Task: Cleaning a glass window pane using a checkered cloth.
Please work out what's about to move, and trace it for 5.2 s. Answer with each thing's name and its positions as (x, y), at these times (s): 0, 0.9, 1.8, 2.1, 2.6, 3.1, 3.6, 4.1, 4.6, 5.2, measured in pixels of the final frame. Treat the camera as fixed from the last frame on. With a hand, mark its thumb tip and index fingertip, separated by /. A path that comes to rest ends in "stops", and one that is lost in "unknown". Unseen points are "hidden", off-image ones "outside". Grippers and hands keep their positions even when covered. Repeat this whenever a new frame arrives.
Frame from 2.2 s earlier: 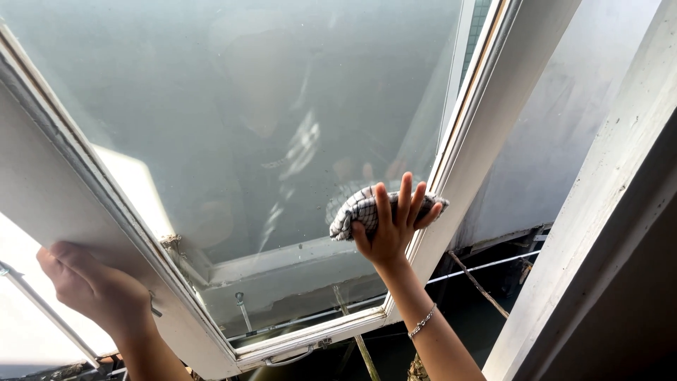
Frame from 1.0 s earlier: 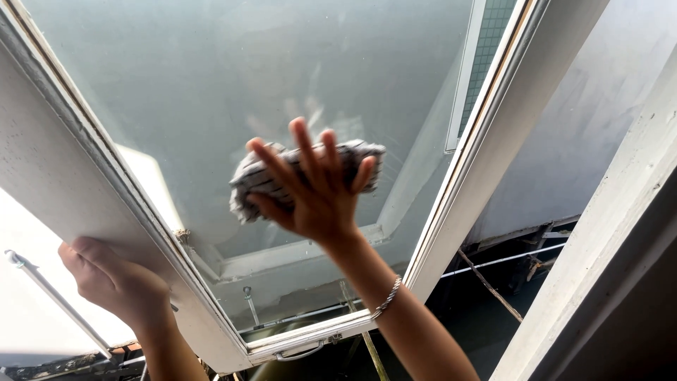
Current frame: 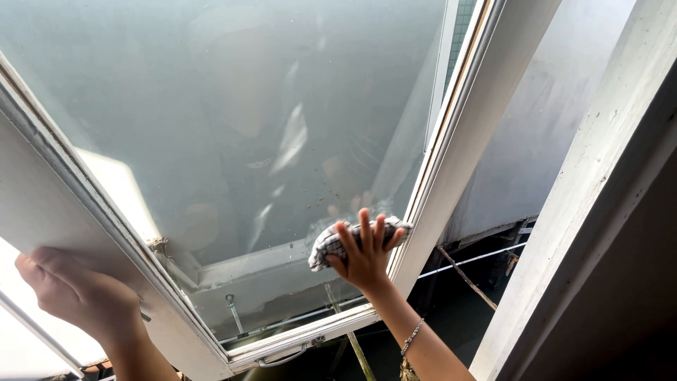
checkered cloth: (358, 240) (225, 245) (378, 175) (383, 199) (353, 246) (255, 268) (283, 184) (367, 175) (370, 228) (291, 268)
left hand: (29, 257)/(68, 264) (20, 260)/(61, 265) (37, 264)/(59, 288) (45, 269)/(65, 288) (24, 261)/(65, 272) (19, 262)/(55, 265) (23, 261)/(30, 246) (30, 262)/(65, 263) (33, 262)/(61, 285) (25, 263)/(60, 268)
right hand: (327, 257)/(341, 223) (170, 268)/(173, 228) (349, 190)/(364, 144) (355, 212)/(370, 173) (329, 258)/(349, 227) (212, 294)/(219, 256) (229, 209)/(238, 156) (324, 205)/(360, 140) (335, 251)/(357, 210) (246, 293)/(257, 256)

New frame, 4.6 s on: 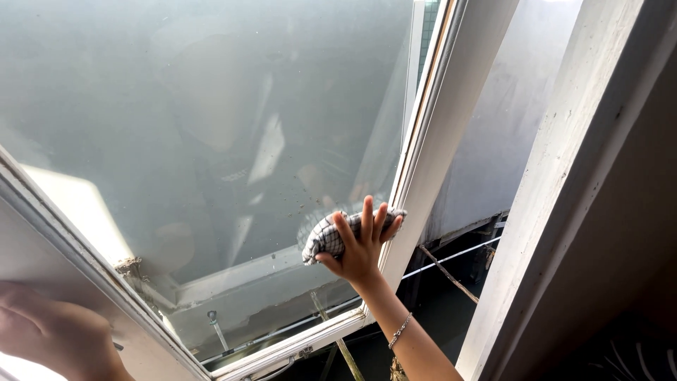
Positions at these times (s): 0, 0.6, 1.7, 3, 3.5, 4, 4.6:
checkered cloth: (351, 231) (275, 277) (365, 192) (359, 226) (337, 251) (210, 249) (344, 168)
left hand: outside/(30, 316) outside/(27, 297) outside/(22, 288) outside/(13, 287) outside outside/(21, 299) outside/(31, 300)
right hand: (318, 257)/(337, 215) (230, 306)/(240, 268) (329, 209)/(355, 163) (330, 244)/(355, 206) (312, 265)/(339, 231) (142, 285)/(145, 236) (297, 180)/(325, 124)

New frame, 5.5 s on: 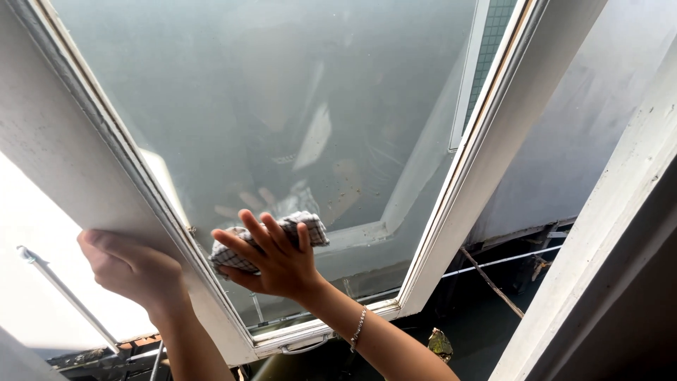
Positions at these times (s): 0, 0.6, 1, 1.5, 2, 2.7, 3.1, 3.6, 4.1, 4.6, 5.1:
checkered cloth: (269, 241) (285, 182) (379, 170) (368, 208) (305, 222) (336, 118) (426, 144) (399, 213) (296, 277) (335, 133) (413, 171)
left hand: (85, 242)/(121, 247) (77, 238)/(114, 247) (83, 236)/(109, 222) (78, 236)/(102, 220) (81, 235)/(114, 230) (77, 244)/(112, 246) (79, 242)/(105, 239) (73, 241)/(99, 236) (76, 244)/(62, 240) (72, 247)/(73, 238) (71, 245)/(84, 235)
right hand: (218, 270)/(217, 233) (226, 207)/(230, 160) (336, 185)/(364, 139) (328, 227)/(361, 189) (240, 265)/(273, 202) (256, 143)/(298, 68) (365, 163)/(421, 112) (351, 227)/(394, 192) (257, 299)/(265, 268) (273, 156)/(298, 95) (365, 185)/(402, 137)

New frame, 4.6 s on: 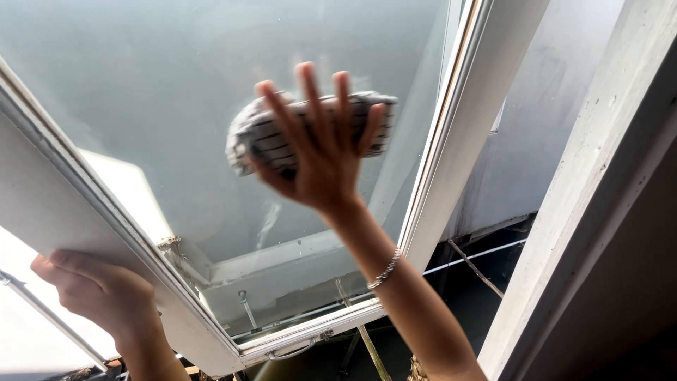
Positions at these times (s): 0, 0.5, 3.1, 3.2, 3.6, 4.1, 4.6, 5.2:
checkered cloth: (309, 131) (388, 164) (346, 234) (323, 246) (238, 260) (284, 156) (384, 147) (379, 215)
right hand: (249, 157)/(268, 95) (343, 180)/(376, 132) (306, 257)/(325, 217) (284, 269)/(299, 231) (193, 289)/(197, 249) (223, 187)/(237, 127) (335, 165)/(365, 116) (339, 227)/(365, 193)

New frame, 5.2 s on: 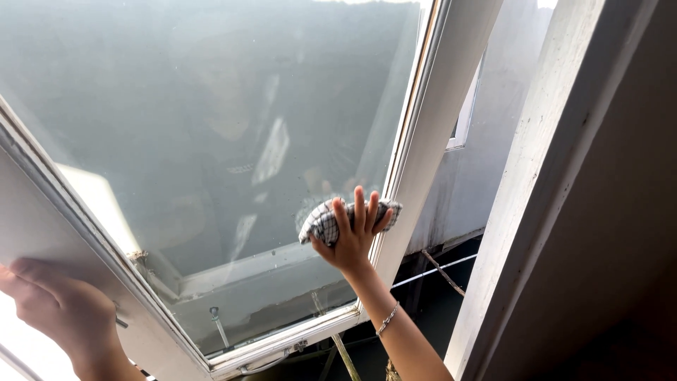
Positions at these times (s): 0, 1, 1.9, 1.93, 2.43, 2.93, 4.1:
checkered cloth: (348, 220) (214, 252) (334, 173) (338, 178) (345, 222) (293, 266) (328, 185)
left hand: (9, 267)/(15, 261) (23, 269)/(29, 262) (28, 267)/(43, 274) (29, 267)/(43, 276) (18, 267)/(44, 279) (6, 269)/(38, 271) unknown
right hand: (311, 233)/(335, 200) (161, 283)/(164, 243) (288, 193)/(317, 143) (291, 196)/(321, 146) (306, 241)/(330, 205) (254, 288)/(263, 257) (278, 204)/(302, 160)

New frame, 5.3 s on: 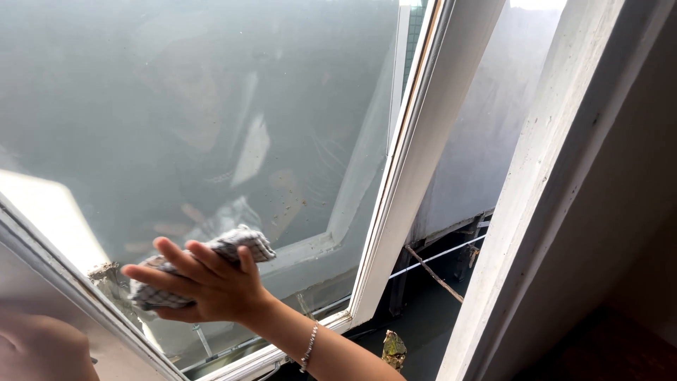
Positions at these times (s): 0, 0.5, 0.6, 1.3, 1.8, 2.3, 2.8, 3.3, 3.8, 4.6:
checkered cloth: (201, 268) (224, 191) (249, 174) (350, 179) (347, 215) (287, 274) (177, 286) (288, 206) (345, 217) (248, 298)
right hand: (146, 312)/(130, 272) (161, 238)/(157, 178) (189, 216)/(195, 152) (304, 195)/(333, 152) (305, 229)/(332, 194) (245, 299)/(266, 262) (120, 329)/(110, 284) (235, 236)/(250, 186) (303, 232)/(330, 196) (200, 326)/(215, 285)

